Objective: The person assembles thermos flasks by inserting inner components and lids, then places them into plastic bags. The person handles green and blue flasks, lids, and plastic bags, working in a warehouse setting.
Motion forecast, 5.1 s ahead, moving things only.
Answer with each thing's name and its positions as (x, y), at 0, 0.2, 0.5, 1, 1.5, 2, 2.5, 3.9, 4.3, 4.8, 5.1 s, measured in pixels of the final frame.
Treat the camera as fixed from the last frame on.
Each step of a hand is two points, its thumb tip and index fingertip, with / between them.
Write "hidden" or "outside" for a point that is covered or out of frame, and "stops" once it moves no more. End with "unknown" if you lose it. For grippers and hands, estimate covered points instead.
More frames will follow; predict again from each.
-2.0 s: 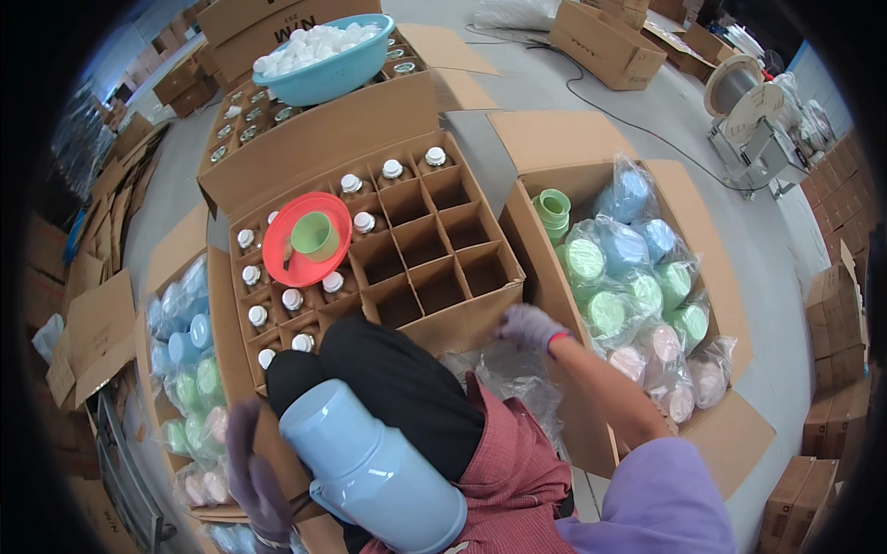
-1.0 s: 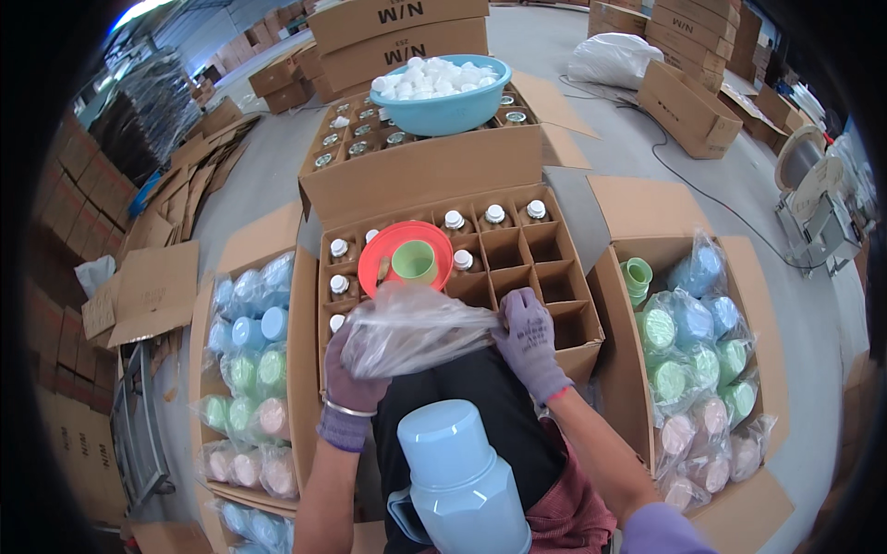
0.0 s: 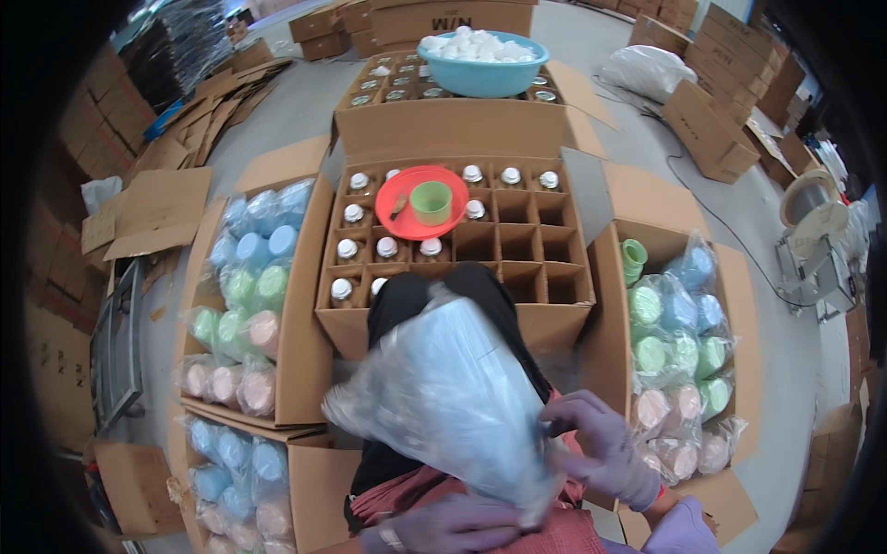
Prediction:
blue thermos flask: (455, 402) (514, 409) (675, 251) (678, 251) (679, 257) (672, 272) hidden (669, 262) stops
clear plastic bag: (437, 399) (491, 402) (674, 248) (675, 251) (678, 257) (669, 275) hidden (664, 263) stops
green thermos flask body: (632, 259) (632, 259) (632, 259) (632, 259) (632, 259) (632, 259) (660, 231) (457, 391) stops
green flask base: hidden hidden hidden hidden hidden hidden hidden (423, 234) (503, 266) (502, 258) (501, 252)
silver glass flask liner: (380, 289) (380, 289) (380, 289) (380, 289) (380, 289) (380, 289) (380, 289) hidden (394, 287) (423, 200) (449, 300)
left hand: (494, 540)/(515, 515) (585, 537)/(607, 503) (544, 441)/(558, 411) (489, 374)/(504, 382) (480, 388)/(500, 401) (480, 388)/(498, 401) (507, 298)/(525, 295) (377, 241)/(397, 254) (397, 306)/(394, 286) (395, 271)/(389, 219) (452, 330)/(441, 274)
right hand: (541, 460)/(552, 432) (555, 437)/(569, 409) (692, 258)/(691, 250) (663, 278)/(677, 275) (665, 285)/(672, 276) (645, 297)/(654, 293) (658, 240)/(671, 235) (453, 240)/(455, 195) (520, 249)/(523, 234) (482, 178)/(439, 188) (453, 340)/(454, 279)

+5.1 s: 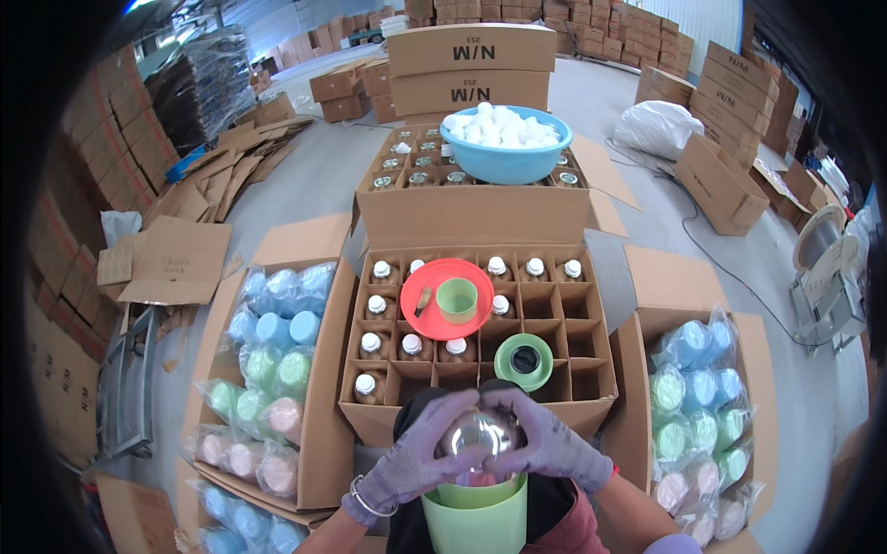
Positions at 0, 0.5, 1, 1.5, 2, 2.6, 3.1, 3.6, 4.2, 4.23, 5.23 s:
green thermos flask body: (477, 512) (440, 535) (385, 536) (399, 498) (482, 510) (484, 511) (490, 526) (480, 522) (550, 540) (548, 540) (518, 538)
green flask base: (524, 361) (524, 361) (524, 361) (524, 361) (522, 359) (489, 335) (491, 476) (479, 492) (589, 511) (588, 511) (558, 516)
silver glass flask liner: (480, 443) (384, 515) (402, 534) (450, 490) (487, 488) (486, 493) hidden hidden hidden hidden hidden
left hand: (479, 459)/(467, 399) (386, 538)/(377, 479) (362, 525)/(356, 487) (404, 485)/(378, 449) (487, 505)/(476, 474) (492, 380)/(484, 327) (454, 527)/(482, 477) (490, 551)/(481, 489) outside/(500, 533) outside/(494, 532) (468, 500)/(483, 493)
right hand: (481, 468)/(479, 404) outside/(519, 527) outside/(369, 506) (424, 540)/(435, 440) (528, 382)/(522, 356) (503, 327)/(490, 341) (523, 452)/(506, 434) (504, 441)/(464, 456) (579, 501)/(581, 468) (579, 499)/(576, 472) outside/(554, 501)

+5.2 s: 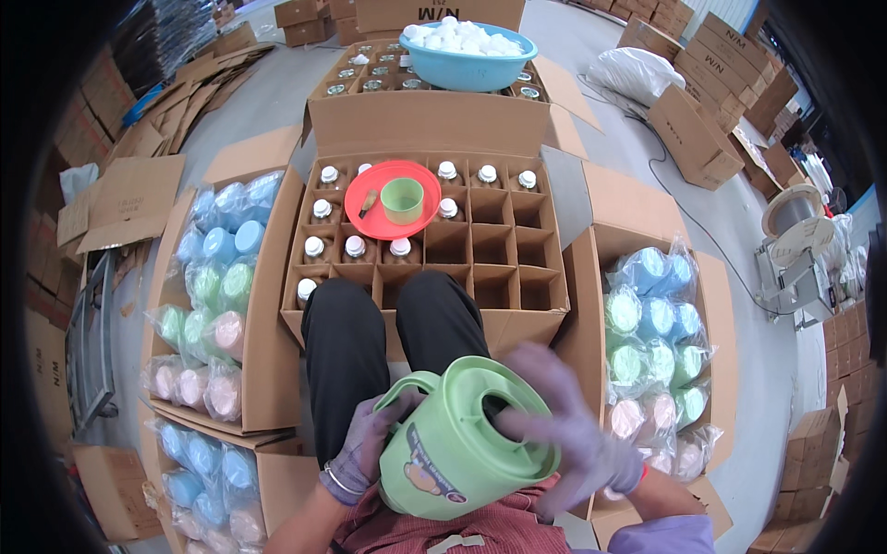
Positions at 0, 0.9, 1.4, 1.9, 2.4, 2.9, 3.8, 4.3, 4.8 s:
green thermos flask body: (457, 446) (312, 311) (280, 218) (423, 394) (409, 445) (409, 439) (409, 439) (409, 439) (315, 444)
green flask base: (500, 418) (265, 253) (219, 232) hidden hidden hidden hidden hidden hidden
green cup lid: (402, 199) (398, 187) (383, 215) (460, 287) (376, 375) (398, 348) (398, 348) (398, 348) (240, 395)
clear plastic bag: hidden hidden hidden hidden hidden (481, 382) (407, 263) (418, 426) (334, 441)
left hand: (405, 404)/(422, 397) (256, 359)/(249, 382) (255, 279)/(254, 292) (345, 379)/(368, 367) (346, 506)/(371, 480) (354, 277)/(368, 255) (328, 275)/(333, 261) (331, 508)/(341, 507) (303, 492)/(320, 470)
right hand: (515, 480)/(496, 399) (397, 229)/(397, 208) (397, 249)/(387, 203) (394, 235)/(393, 283) (443, 306)/(435, 311) (486, 367)/(484, 366) (483, 276)/(480, 260) (486, 502)/(488, 495) (437, 478)/(424, 455)

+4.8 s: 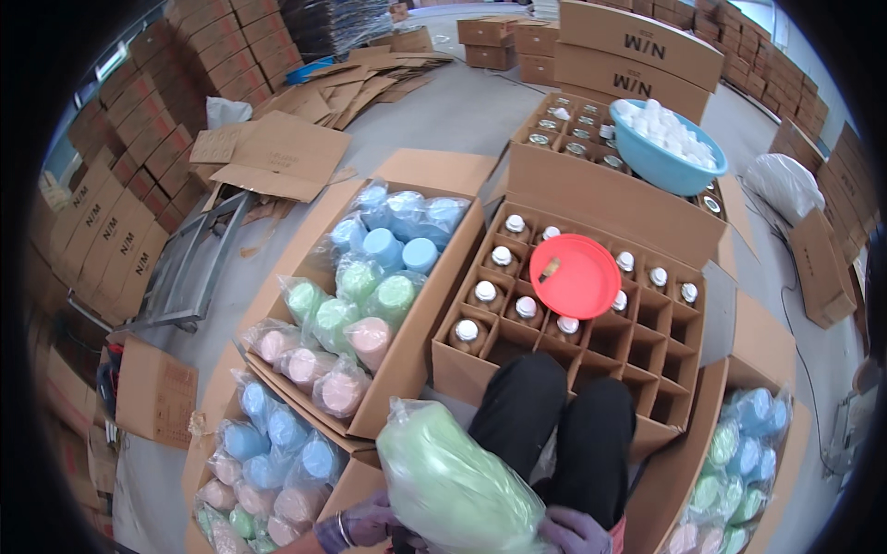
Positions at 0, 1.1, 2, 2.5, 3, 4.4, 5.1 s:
green thermos flask body: (457, 492) (317, 261) (345, 271) (363, 277) stops
green cup lid: (417, 438) (311, 245) (343, 263) (362, 274) stops
clear plastic bag: (452, 481) (314, 261) (343, 271) (362, 278) stops
blue thermos flask body: (420, 265) (428, 268) (459, 228) (546, 512) (522, 494) stops
blue cup lid: (420, 255) (422, 251) (585, 277) stops
blue flask base: hidden hidden (527, 199) (584, 472) (571, 451) (591, 349) (634, 357)
silver glass flask liner: (468, 334) (468, 334) (468, 334) (468, 334) (468, 334) (468, 334) (502, 300)
left hand: (405, 517)/(426, 501) (331, 300)/(330, 294) (422, 246)/(393, 207) (541, 447)/(558, 423) (521, 484)/(533, 407) (581, 313)/(582, 301) (484, 305)/(478, 272)
right hand: (542, 548)/(546, 529) (414, 267)/(419, 229) (586, 256)/(588, 243) (592, 519)/(603, 476) (609, 490)/(624, 428) (633, 332)/(628, 319) (602, 335)/(606, 316)

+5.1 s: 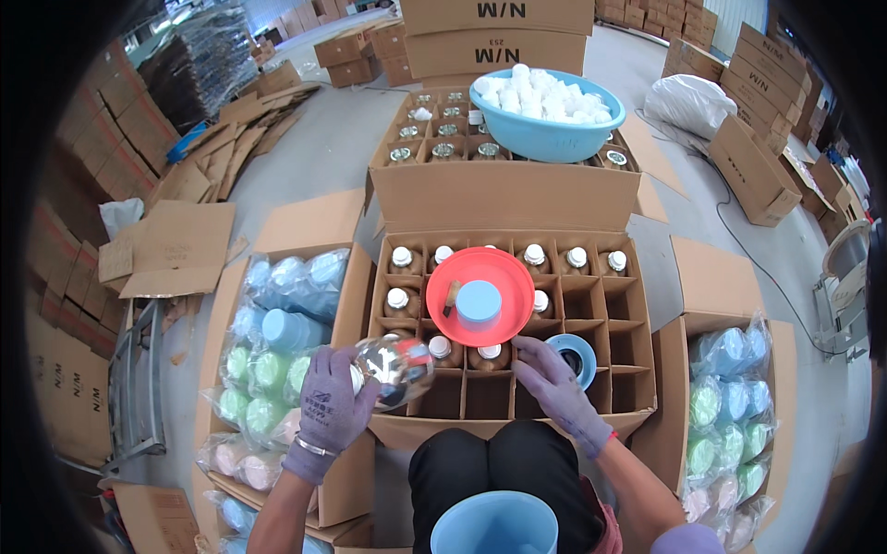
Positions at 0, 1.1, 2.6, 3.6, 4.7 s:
blue thermos flask body: (495, 528) outside outside outside outside
blue flask base: (568, 361) (568, 361) (536, 349) (509, 527) (585, 546)
silver glass flask liner: (392, 370) outside (510, 543) hidden hidden
left hand: (374, 385)/(353, 355) outside/(373, 533) (500, 454)/(480, 409) outside/(511, 537) (513, 526)/(524, 531)
right hand: (515, 371)/(515, 343) outside (539, 374)/(537, 335) (533, 500)/(499, 499) outside

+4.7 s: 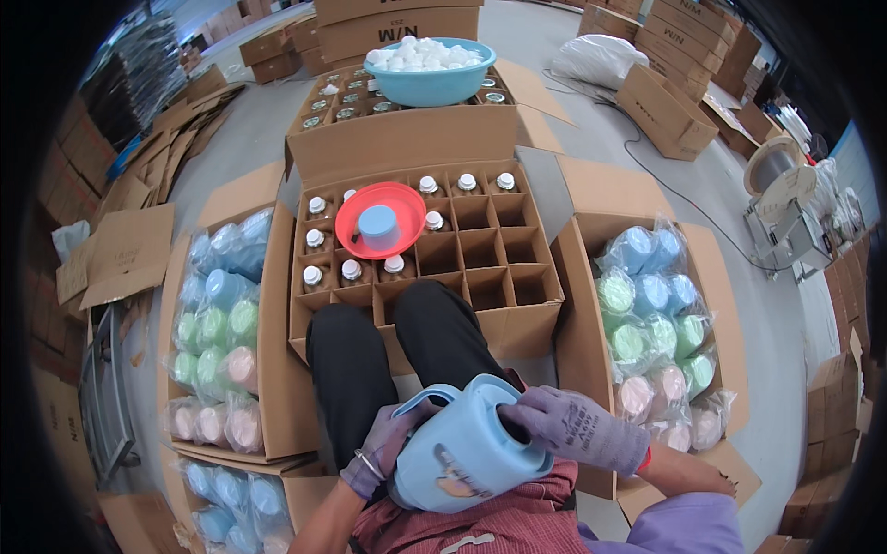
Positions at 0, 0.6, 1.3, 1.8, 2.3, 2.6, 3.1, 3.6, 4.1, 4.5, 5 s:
blue thermos flask body: (462, 454) (453, 479) (353, 280) (280, 256) (279, 234) (265, 314) (288, 275) (331, 330) (328, 374) (430, 423) (452, 444)
blue cup lid: (377, 227) (377, 227) (373, 224) (371, 223) (359, 276) (366, 351) (377, 351) (357, 326) (324, 280) (418, 353) (440, 367)
blue flask base: (509, 424) (499, 470) (340, 201) (228, 230) (224, 206) (200, 280) (236, 223) (310, 298) (330, 396) hidden hidden
clear plastic bag: hidden hidden hidden hidden hidden hidden hidden (493, 383) (354, 209) (394, 223) (404, 314)
left hand: (425, 403)/(442, 414) (460, 426)/(469, 427) (309, 292)/(310, 278) (292, 294)/(282, 277) (312, 295)/(286, 275) (321, 342)/(303, 323) (324, 330)/(309, 311) (291, 360)/(290, 352) (303, 362)/(324, 303) (398, 355)/(430, 318) (430, 453)/(406, 406)
right hand: (528, 436)/(505, 424) (528, 490)/(496, 471) (420, 201)/(420, 195) (376, 242)/(387, 195) (371, 244)/(350, 265) (390, 295)/(329, 353) (353, 319)/(360, 301) (457, 403)/(460, 401) (435, 171)/(403, 184) (452, 227)/(448, 212) (483, 373)/(485, 356)

